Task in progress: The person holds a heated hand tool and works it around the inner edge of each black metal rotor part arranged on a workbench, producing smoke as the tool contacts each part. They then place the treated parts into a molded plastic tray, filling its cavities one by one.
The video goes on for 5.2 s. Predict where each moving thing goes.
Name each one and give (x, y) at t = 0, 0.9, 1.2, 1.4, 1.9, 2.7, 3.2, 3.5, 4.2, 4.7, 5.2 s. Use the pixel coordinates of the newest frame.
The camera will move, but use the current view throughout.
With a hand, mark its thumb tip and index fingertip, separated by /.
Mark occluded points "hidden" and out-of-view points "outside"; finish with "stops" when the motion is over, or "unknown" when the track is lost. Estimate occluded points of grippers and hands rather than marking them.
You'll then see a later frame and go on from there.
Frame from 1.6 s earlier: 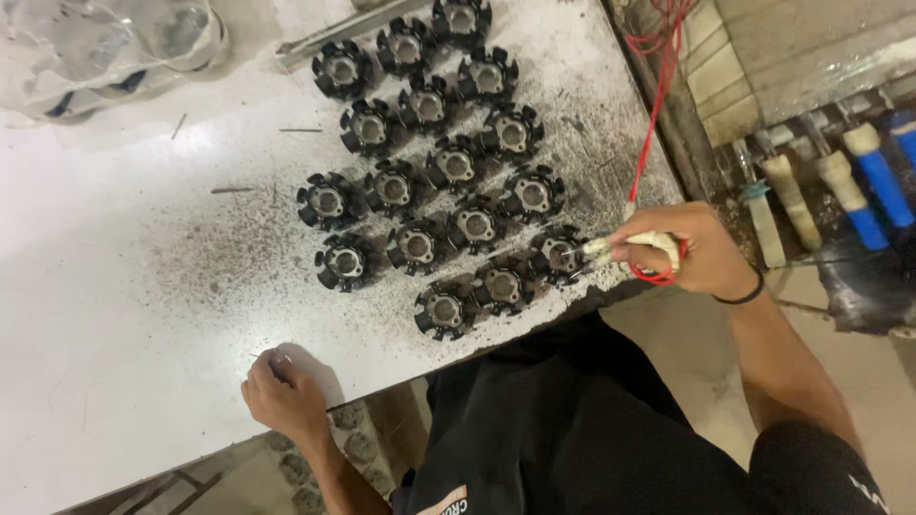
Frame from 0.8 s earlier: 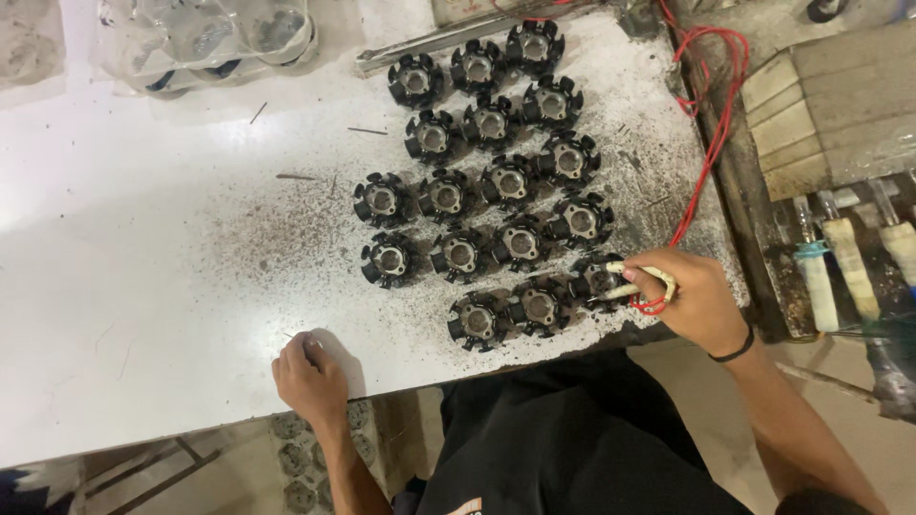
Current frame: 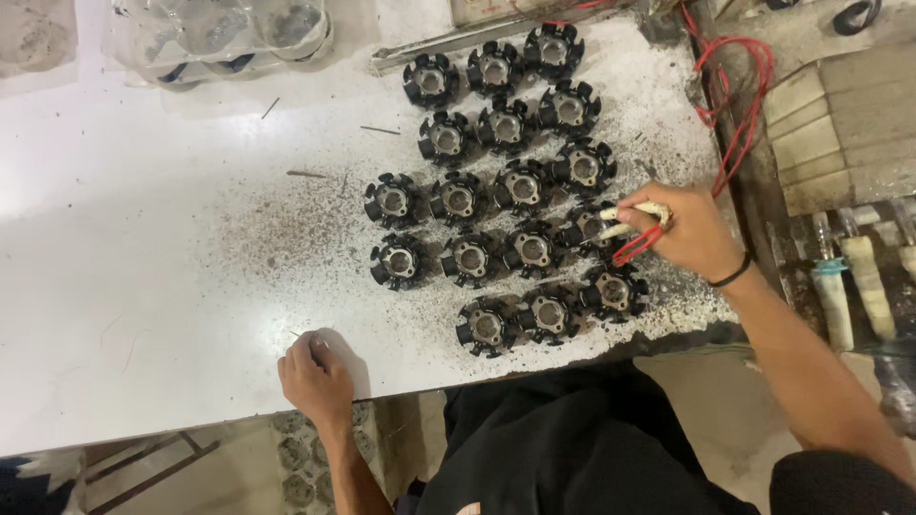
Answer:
cream two-pronged probe tool with red wire: (638, 216) (624, 97) (603, 94) (601, 91) (613, 34) (591, 29) (589, 24) (550, 49) (523, 48) (546, 99) (554, 165)
right hand: (619, 215)/(620, 206) (616, 97)/(617, 92) (596, 90)/(601, 83) (594, 89)/(599, 82) (605, 30)/(609, 25) (587, 21)/(593, 15) (586, 19)/(588, 12) (549, 47)/(551, 44) (516, 44)/(520, 40) (534, 99)/(537, 93) (540, 168)/(541, 158)

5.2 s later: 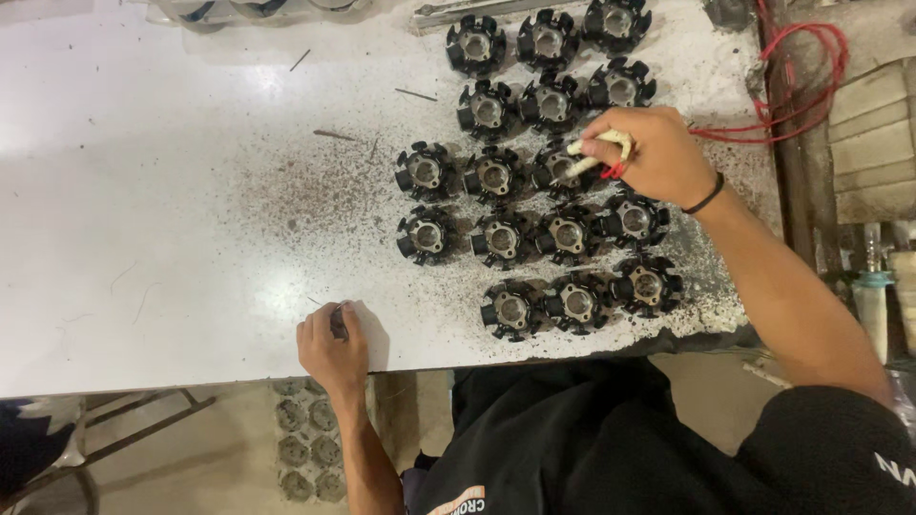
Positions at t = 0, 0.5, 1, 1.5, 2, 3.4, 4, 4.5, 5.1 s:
cream two-pronged probe tool with red wire: (601, 147) (615, 209) (609, 247) (619, 300) (581, 317) (532, 160) (516, 91) (505, 20) (447, 152)
right hand: (585, 150)/(587, 139) (604, 211)/(602, 198) (600, 247)/(601, 238) (608, 301)/(611, 290) (568, 326)/(567, 310) (514, 160)/(522, 151) (504, 92)/(514, 84) (493, 18)/(499, 7) (429, 151)/(434, 141)

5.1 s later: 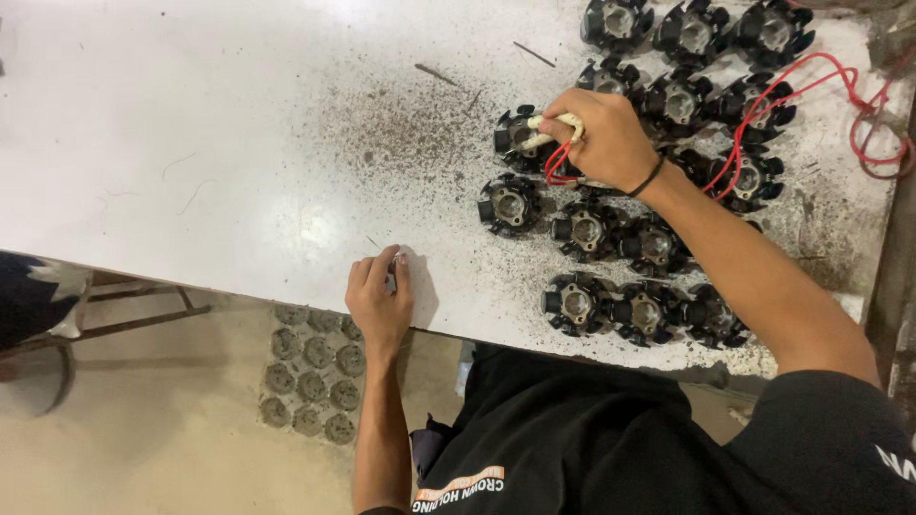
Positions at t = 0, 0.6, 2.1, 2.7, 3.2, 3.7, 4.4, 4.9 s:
cream two-pronged probe tool with red wire: (555, 127) (537, 200) hidden hidden hidden hidden hidden hidden
black rotor part: (617, 21) (617, 21) (617, 21) (617, 21) (617, 21) (617, 21) (607, 81) (596, 143)
black rotor part: (608, 82) (608, 82) (608, 82) (608, 82) (608, 82) (608, 82) (599, 107) (588, 158)
black rotor part: (521, 136) (521, 136) (506, 159) (487, 127) outside outside stops
black rotor part: (508, 205) (508, 205) (508, 205) (493, 145) outside outside outside outside
right hand: (537, 121)/(545, 112) (522, 199)/(527, 185) (526, 207)/(471, 164) (487, 173)/(471, 91) outside outside (577, 130)/(616, 98) (574, 194)/(599, 151)

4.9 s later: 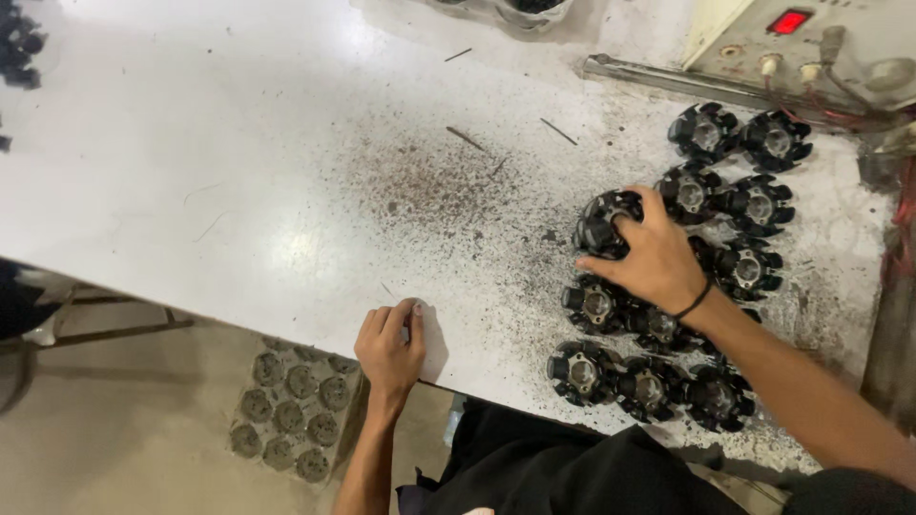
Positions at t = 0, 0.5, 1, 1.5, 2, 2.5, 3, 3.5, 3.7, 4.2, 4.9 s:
clear molded plastic tray: hidden hidden hidden hidden hidden hidden (271, 391) (271, 391) (271, 391) (250, 379) (146, 448)
black rotor part: (610, 222) outside outside hidden hidden hidden hidden hidden hidden hidden hidden
black rotor part: (601, 235) (493, 88) outside outside outside hidden hidden hidden hidden hidden hidden
black rotor part: (601, 246) (527, 105) outside outside outside hidden hidden hidden hidden hidden hidden
thin metal wire: hidden hidden hidden hidden (442, 315) (418, 305) stops
left hand: (416, 307)/(412, 303) (414, 304)/(410, 301) (415, 302)/(410, 296) (400, 307)/(395, 298) (419, 348)/(416, 342) (399, 325)/(396, 310) (418, 313)/(412, 308) (375, 303)/(351, 295) (369, 296)/(348, 291) (257, 394)/(261, 393) (186, 412)/(113, 417)
right hand: (585, 267)/(612, 229) outside outside outside (472, 261)/(474, 262) (449, 263)/(425, 223) (436, 287)/(409, 227) (485, 284)/(449, 221) (484, 288)/(449, 225) (448, 282)/(418, 229) (612, 320)/(554, 284)

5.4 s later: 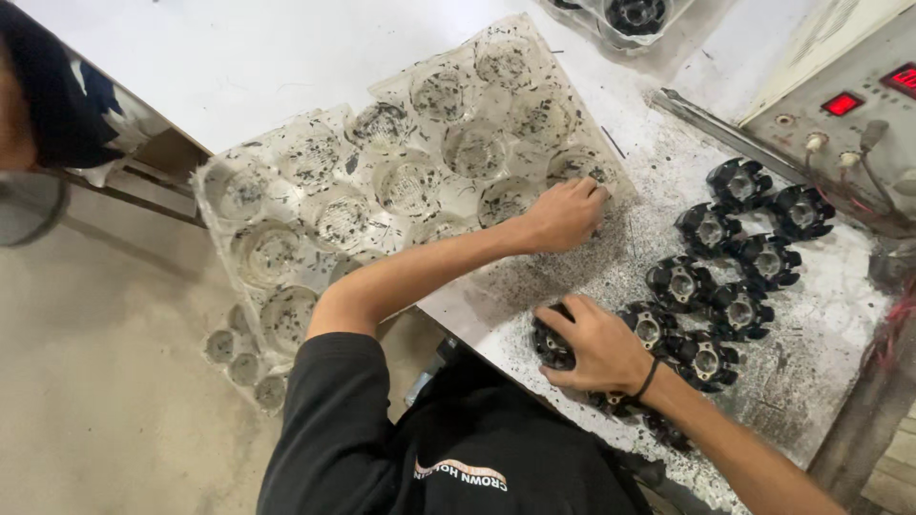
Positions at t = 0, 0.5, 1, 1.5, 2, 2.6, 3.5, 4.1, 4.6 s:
clear molded plastic tray: (405, 186) (435, 167) stops
black rotor part: (739, 185) (739, 185) (735, 184) (713, 224) (683, 267) (507, 168) (482, 83) stops
black rotor part: (801, 212) (801, 212) (801, 212) (801, 212) (801, 212) (801, 212) (790, 210) (773, 245) (772, 251)
black rotor part: (707, 229) (707, 229) (707, 229) (689, 254) (673, 277) (507, 190) (530, 136) stops
black rotor part: (680, 283) (680, 283) (680, 283) (680, 283) (599, 250) (514, 214) (577, 187) stops
black rotor part: (558, 332) (584, 145) (569, 92) stops
black rotor part: (646, 330) (646, 330) (646, 330) (646, 330) (646, 330) (534, 287) (426, 121) (428, 130) (426, 129)
black rotor part: (555, 348) (577, 177) (607, 140) stops
black rotor part: (613, 395) (613, 395) (603, 344) (506, 69) (532, 50) stops
left hand: (592, 220)/(598, 197) (566, 377)/(592, 334) (585, 375)/(599, 354) (526, 93)/(506, 70) (610, 334)/(616, 313) (522, 319)/(529, 297) (458, 140)/(418, 134) (457, 150)/(420, 141) (461, 149)/(421, 132)
right hand: (545, 370)/(541, 308) (557, 184)/(579, 122) (695, 187)/(727, 187) (671, 237)/(706, 227) (641, 299)/(676, 274) (498, 218)/(512, 183) (736, 219)/(801, 196) (731, 256)/(792, 255) (733, 265)/(773, 261)

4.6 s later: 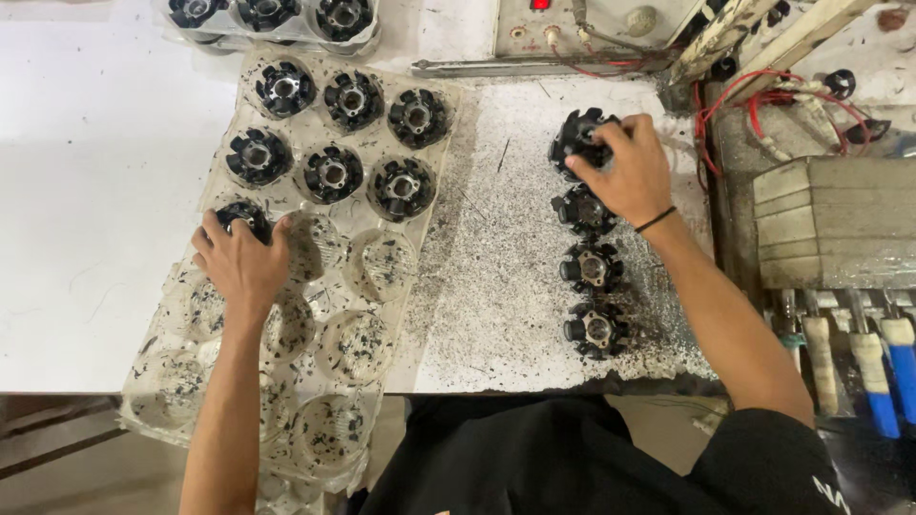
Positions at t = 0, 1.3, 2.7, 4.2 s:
clear molded plastic tray: (308, 255) (308, 255) (308, 255) outside
black rotor part: (258, 156) (258, 156) (258, 156) outside
black rotor part: (587, 137) (610, 167) (225, 294) outside
black rotor part: (331, 173) (331, 173) (331, 173) outside
black rotor part: (577, 154) (601, 179) (304, 310) (82, 30)
black rotor part: (401, 187) (401, 187) (401, 187) outside
black rotor part: (585, 209) (592, 190) (333, 233) outside
black rotor part: (352, 99) (352, 99) (352, 99) outside
black rotor part: (239, 225) (239, 227) (239, 227) outside
black rotor part: (591, 267) (584, 200) (399, 248) (254, 43)
black rotor part: (417, 117) (417, 117) hidden outside
black rotor part: (283, 87) (283, 87) (283, 87) outside
black rotor part: (595, 329) (579, 312) (375, 335) (165, 96)
left hand: (286, 219)/(240, 228) (570, 350)/(564, 314) (232, 419)/(190, 438) outside
right hand: (571, 165)/(597, 141) (589, 220)/(620, 192) (365, 155)/(361, 139) outside

